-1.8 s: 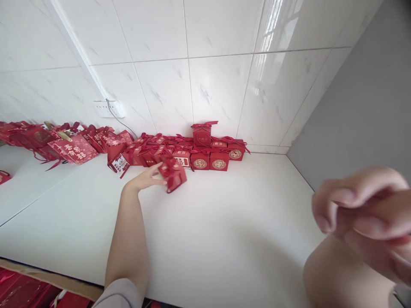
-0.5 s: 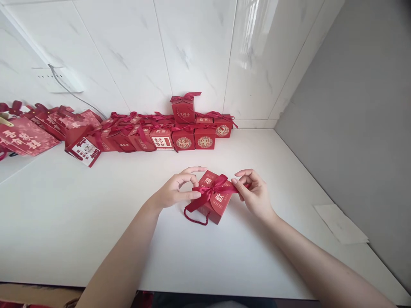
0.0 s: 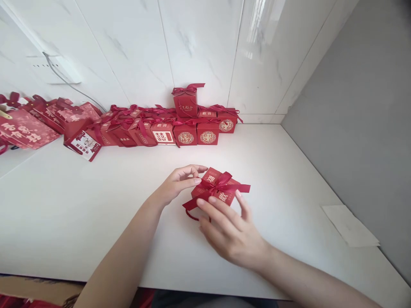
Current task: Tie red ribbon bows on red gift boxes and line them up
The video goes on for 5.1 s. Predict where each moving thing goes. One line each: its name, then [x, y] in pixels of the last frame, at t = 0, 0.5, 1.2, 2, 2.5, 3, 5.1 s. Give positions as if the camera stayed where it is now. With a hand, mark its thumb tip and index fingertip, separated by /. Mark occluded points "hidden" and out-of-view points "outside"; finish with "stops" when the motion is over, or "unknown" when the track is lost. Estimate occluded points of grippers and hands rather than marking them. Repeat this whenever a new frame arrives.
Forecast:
red gift box with ribbon bow and cord handles: [215, 192] [206, 195] [205, 196] [205, 195] [205, 195] [206, 187] [213, 193]
left hand: [201, 179]/[195, 184] [199, 173]/[193, 178] [206, 191]/[201, 190] [206, 190]/[201, 190] [207, 188]/[199, 190] [195, 172]/[194, 170] [195, 190]/[189, 200]
right hand: [207, 222]/[203, 220] [215, 227]/[207, 227] [225, 213]/[223, 213] [224, 212]/[225, 228] [226, 231]/[232, 251] [208, 232]/[205, 218] [228, 194]/[230, 206]

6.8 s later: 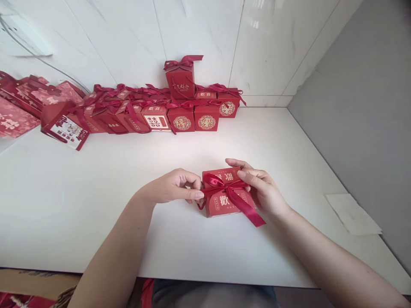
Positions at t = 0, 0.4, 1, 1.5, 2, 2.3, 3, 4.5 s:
red gift box with ribbon bow and cord handles: [225, 192] [227, 195] [227, 198] [228, 201] [228, 203] [230, 203] [233, 204] [210, 183]
left hand: [205, 196]/[191, 198] [206, 208]/[194, 210] [208, 217]/[187, 216] [199, 223]/[202, 217] [197, 208]/[195, 203] [230, 197]/[227, 191] [227, 197]/[228, 199] [202, 163]/[198, 178]
right hand: [239, 172]/[251, 193] [240, 171]/[244, 191] [239, 175]/[252, 195] [241, 173]/[239, 190] [237, 177]/[244, 197] [236, 177]/[239, 195] [237, 179]/[253, 195] [238, 186]/[247, 202]

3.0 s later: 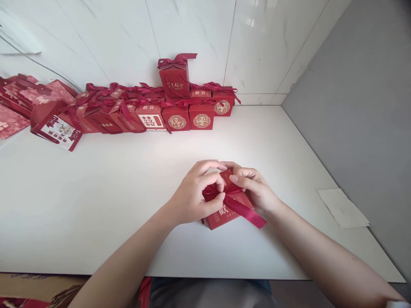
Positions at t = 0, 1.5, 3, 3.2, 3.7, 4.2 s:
red gift box with ribbon bow and cord handles: [227, 201] [204, 181] [208, 189] [209, 196] [207, 194] [206, 194]
left hand: [221, 195]/[222, 197] [196, 162]/[192, 177] [200, 175]/[193, 188] [204, 178]/[194, 192] [200, 177]/[187, 191] [198, 178]/[189, 190]
right hand: [230, 177]/[246, 192] [232, 184]/[241, 199] [230, 177]/[223, 173] [227, 183]/[233, 194] [225, 182]/[232, 200] [226, 185]/[232, 201]

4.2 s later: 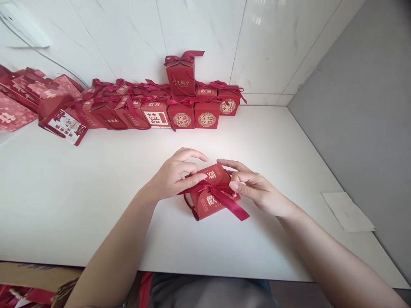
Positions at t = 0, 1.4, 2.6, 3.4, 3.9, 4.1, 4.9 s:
red gift box with ribbon bow and cord handles: [211, 192] [210, 189] [215, 186] [216, 187] [217, 188] [217, 189] [214, 168]
left hand: [203, 176]/[194, 188] [199, 173]/[187, 182] [191, 189]/[180, 190] [196, 190]/[188, 194] [183, 195]/[183, 189] [188, 170]/[187, 171] [208, 187]/[203, 147]
right hand: [231, 183]/[237, 200] [231, 184]/[236, 199] [234, 174]/[240, 189] [235, 174]/[242, 188] [254, 193]/[230, 155] [241, 209]/[227, 156] [222, 180]/[232, 144]

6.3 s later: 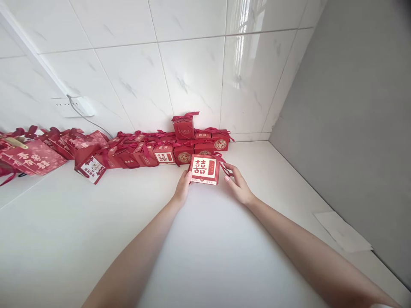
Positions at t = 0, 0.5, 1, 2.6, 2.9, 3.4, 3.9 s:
red gift box with ribbon bow and cord handles: [205, 169] [207, 170] [210, 170] [207, 175] stops
left hand: [190, 171]/[196, 171] [192, 173]/[193, 175] [196, 176]/[195, 173] [195, 174]/[202, 170] [205, 183]/[206, 171] [209, 191]/[208, 175] [208, 188]/[205, 172]
right hand: [225, 176]/[224, 164] [220, 186]/[219, 167] [221, 186]/[218, 167] [217, 191]/[220, 164] stops

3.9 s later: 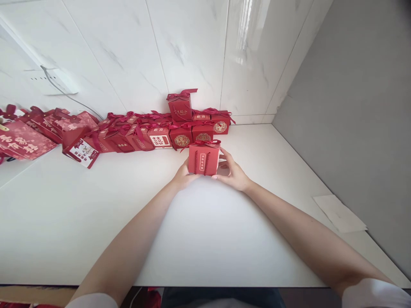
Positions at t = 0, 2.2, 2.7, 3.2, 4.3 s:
red gift box with ribbon bow and cord handles: [204, 159] [194, 150] [203, 160] [212, 154] [184, 176]
left hand: [205, 173]/[203, 156] [179, 153]/[195, 156] [196, 164]/[197, 154] [202, 168]/[199, 150] [147, 160]/[157, 159]

